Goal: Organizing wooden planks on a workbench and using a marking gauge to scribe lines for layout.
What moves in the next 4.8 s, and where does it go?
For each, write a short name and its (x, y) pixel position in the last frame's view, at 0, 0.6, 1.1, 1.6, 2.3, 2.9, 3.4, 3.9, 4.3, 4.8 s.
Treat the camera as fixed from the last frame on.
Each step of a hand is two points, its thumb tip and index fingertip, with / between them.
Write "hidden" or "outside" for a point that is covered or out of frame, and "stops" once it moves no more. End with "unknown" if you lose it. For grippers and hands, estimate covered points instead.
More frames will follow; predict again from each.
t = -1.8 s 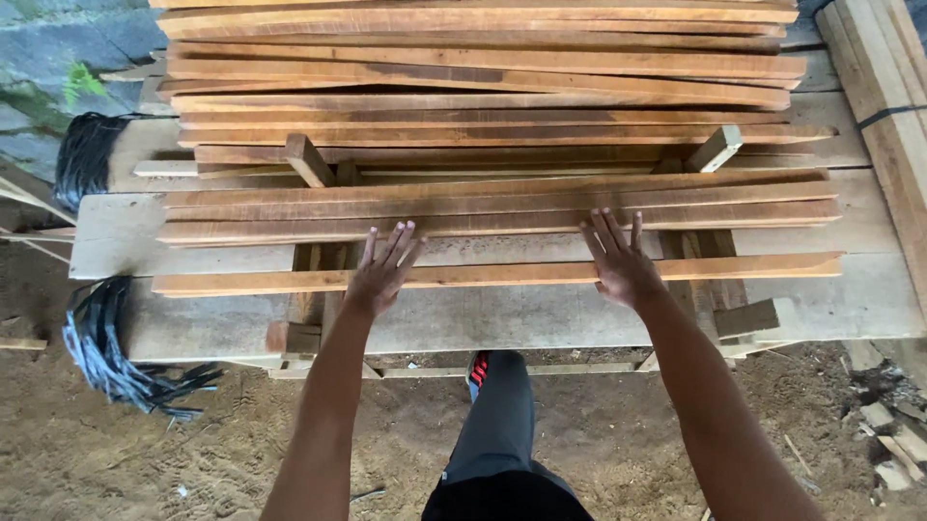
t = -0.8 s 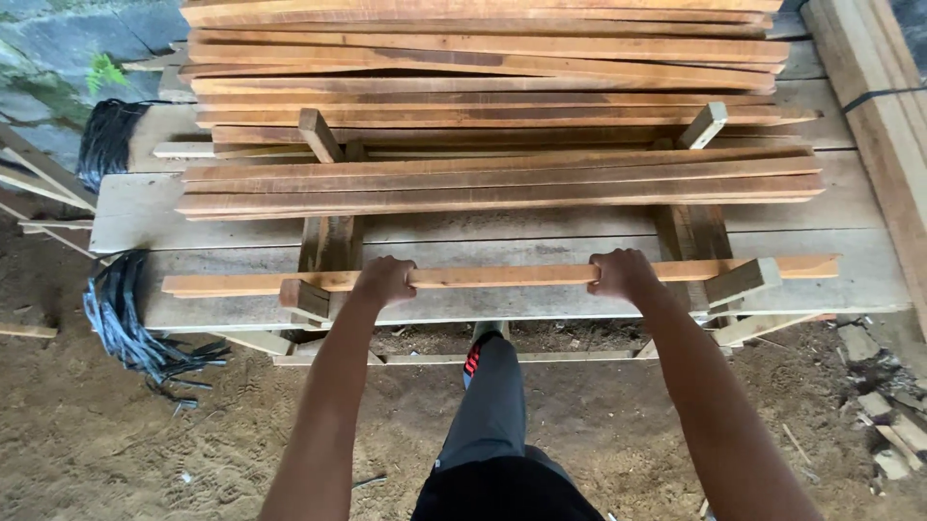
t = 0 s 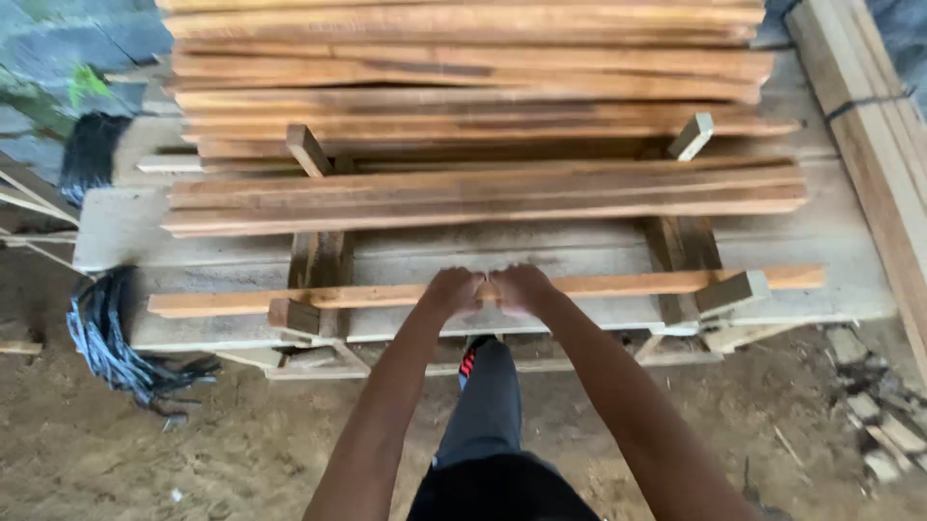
reddish brown wooden plank: (488, 213) (488, 213) (488, 213) (488, 213) (490, 203) (491, 213) (498, 215) (501, 225) (496, 229) (494, 244)
left hand: (479, 305)/(477, 287) (406, 280)/(377, 306) (393, 278)/(383, 290) (414, 266)/(406, 266) (393, 215)/(395, 217) (397, 221)/(402, 227) (379, 230)/(343, 238) (411, 231)/(398, 235) (409, 232)/(389, 236) (408, 249)/(391, 251)
right hand: (502, 297)/(494, 284) (598, 278)/(620, 292) (616, 286)/(608, 276) (581, 245)/(591, 258) (609, 200)/(598, 209) (617, 206)/(602, 213) (638, 207)/(661, 218) (583, 214)/(592, 222) (584, 218)/(593, 228) (584, 233)/(594, 239)

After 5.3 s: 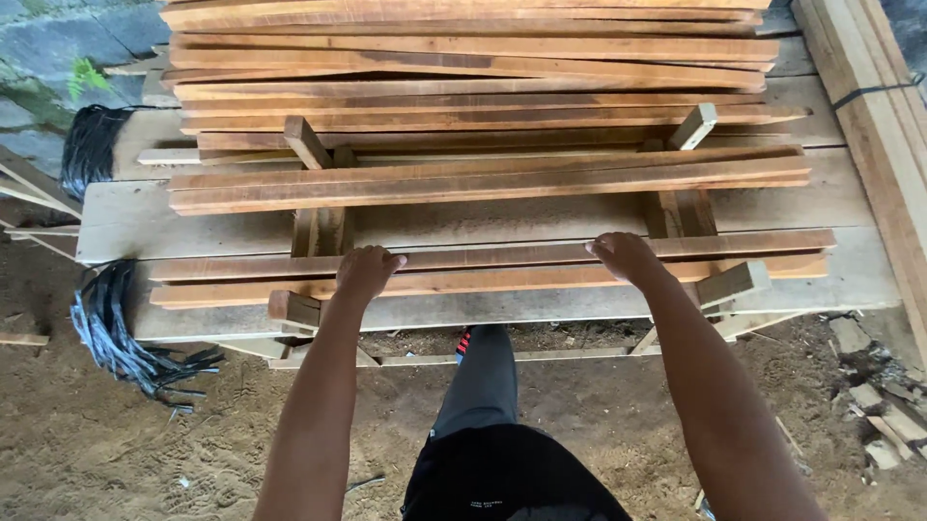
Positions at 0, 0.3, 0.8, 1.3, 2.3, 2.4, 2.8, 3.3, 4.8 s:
reddish brown wooden plank: (492, 256) (491, 263) (485, 266) (477, 256) (475, 237) (475, 237) (476, 248) (487, 248) (487, 248)
tan wooden plank: (490, 185) (490, 185) (490, 185) (490, 185) (490, 185) (490, 185) (490, 185) (490, 185) (496, 214)
left hand: (405, 259)/(386, 265) (395, 250)/(383, 273) (444, 263)/(427, 270) (442, 262)/(421, 273) (374, 251)/(364, 253) (376, 251)/(366, 254) (379, 255)/(374, 261) (394, 214)/(400, 240) (389, 215)/(395, 223)
right hand: (587, 247)/(595, 250) (588, 255)/(593, 254) (532, 269)/(529, 264) (528, 260)/(543, 268) (590, 243)/(601, 247) (590, 244)/(601, 246) (583, 241)/(601, 257) (576, 203)/(583, 227) (611, 201)/(605, 206)

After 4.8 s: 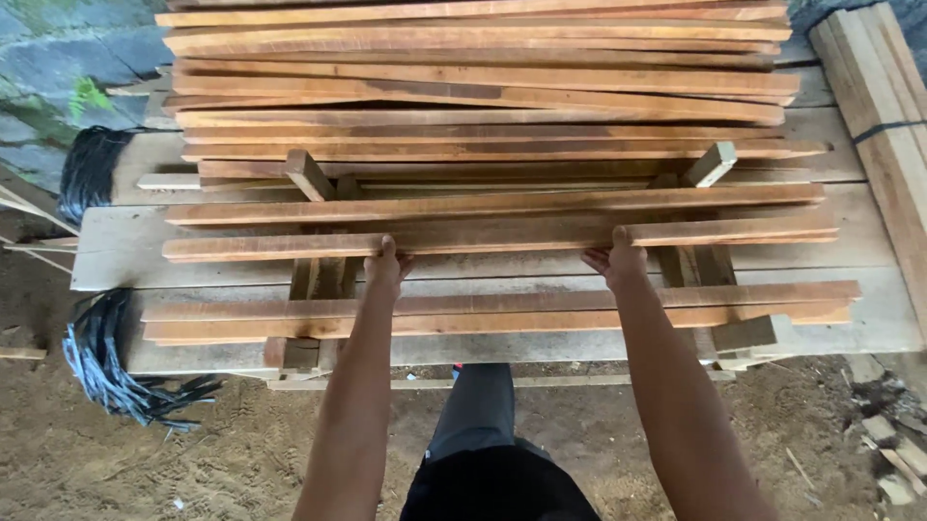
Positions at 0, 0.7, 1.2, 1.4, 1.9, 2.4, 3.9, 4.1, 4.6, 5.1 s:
tan wooden plank: (500, 239) (492, 249) (493, 250) (494, 251) (493, 261) (490, 270) (485, 270) (486, 272) (489, 280) (489, 280)
orange wooden plank: (495, 205) (495, 205) (495, 205) (495, 205) (495, 205) (495, 205) (495, 205) (495, 205) (495, 205) (480, 181)
left hand: (390, 236)/(396, 244) (395, 233)/(392, 228) (409, 245)/(393, 244) (408, 247)/(391, 252) (409, 256)/(394, 262) (395, 261)/(388, 265) (399, 262)/(392, 270) (398, 260)/(393, 266) (408, 261)/(397, 260) (411, 214)/(396, 206)
right hand: (618, 226)/(612, 230) (590, 221)/(591, 220) (573, 243)/(584, 244) (573, 244)/(587, 248) (577, 252)/(595, 265) (577, 259)/(598, 262) (586, 254)/(601, 257) (586, 254)/(599, 257) (581, 254)/(593, 255) (560, 213)/(581, 191)

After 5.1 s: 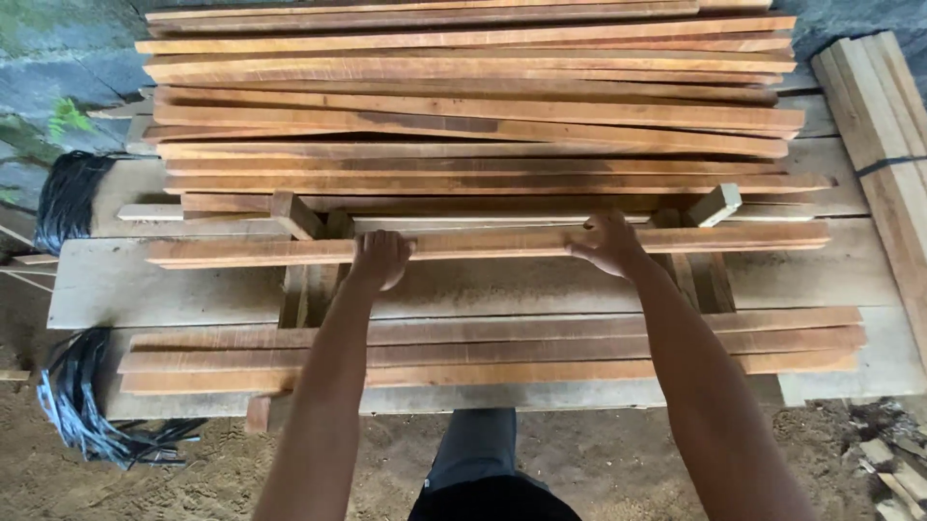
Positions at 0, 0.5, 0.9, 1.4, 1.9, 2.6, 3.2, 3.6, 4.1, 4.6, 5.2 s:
orange wooden plank: (490, 245) (489, 239) (491, 240) (484, 242) (491, 269) (498, 309) (491, 322) (485, 314) (480, 318) (478, 305) (474, 306)
left hand: (410, 246)/(394, 237) (405, 245)/(397, 240) (404, 239)/(392, 232) (403, 236)/(388, 231) (406, 257)/(392, 250) (405, 292)/(392, 282) (400, 302)/(390, 296) (409, 322)/(410, 297) (472, 310)/(463, 306) (355, 298)/(346, 301) (350, 299)/(340, 305)
right hand: (568, 247)/(589, 222) (568, 238)/(579, 239) (569, 234)/(584, 243) (566, 229)/(586, 242) (571, 247)/(590, 253) (581, 282)/(598, 282) (580, 302)/(592, 296) (550, 300)/(576, 307) (485, 313)/(495, 307) (595, 298)/(613, 295) (588, 298)/(610, 294)

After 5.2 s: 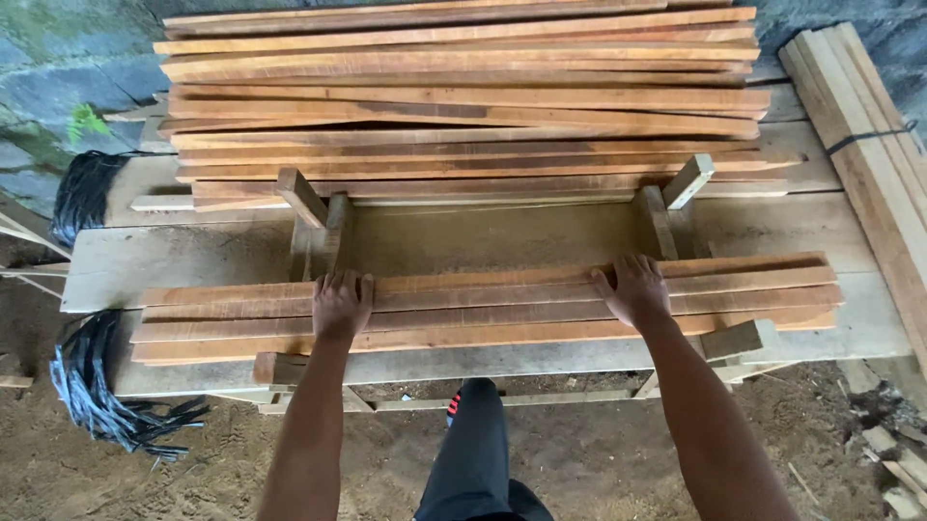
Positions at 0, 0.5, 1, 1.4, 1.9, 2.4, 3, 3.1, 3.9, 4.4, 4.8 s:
left hand: (367, 275)/(357, 282) (379, 283)/(365, 273) (493, 328)/(472, 274) (501, 352)/(489, 283) (495, 354)/(489, 281) (496, 354)/(490, 282) (498, 355)/(492, 283) (496, 355)/(491, 282) (499, 356)/(493, 283) (423, 284)/(430, 287) (391, 281)/(377, 275)
right hand: (596, 273)/(617, 270) (599, 273)/(618, 270) (510, 317)/(528, 270) (512, 355)/(515, 275) (513, 333)/(525, 272) (562, 303)/(596, 265) (563, 305)/(596, 265) (563, 304)/(595, 265) (567, 303)/(595, 265) (575, 295)/(600, 266) (625, 268)/(648, 258)

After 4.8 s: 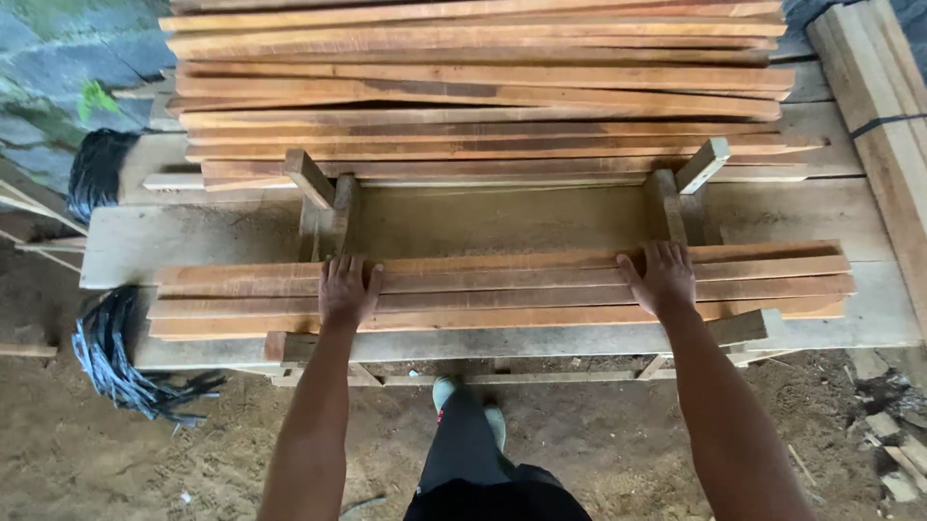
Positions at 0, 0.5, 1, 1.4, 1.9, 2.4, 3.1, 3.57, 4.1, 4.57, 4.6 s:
reddish brown wooden plank: (500, 300) (500, 300) (500, 300) (500, 300) (500, 300) (500, 300) (478, 300) stops
tan wooden plank: (501, 281) (501, 281) (501, 281) (501, 281) (501, 281) (501, 281) (479, 282) (481, 282) (473, 284) stops
orange wooden plank: (500, 263) (500, 263) (500, 263) (500, 263) (500, 263) (500, 263) (478, 264) (480, 264) (472, 267) stops
left hand: (380, 268)/(366, 262) (385, 270)/(359, 245) (394, 294)/(368, 260) (395, 297)/(370, 264) (397, 304)/(384, 269) (302, 307)/(311, 278) (202, 290)/(187, 263) (202, 288)/(195, 260) (185, 284)/(192, 263) (227, 300)/(216, 270) (230, 302)/(219, 271)
right hand: (621, 259)/(645, 249) (623, 261)/(651, 242) (587, 286)/(610, 245) (501, 307)/(520, 255) (389, 295)/(414, 254) (393, 285)/(430, 252) (367, 273)/(415, 246) (368, 271)/(413, 248) (367, 272)/(413, 247) (361, 282)/(397, 247) (361, 281)/(397, 245)

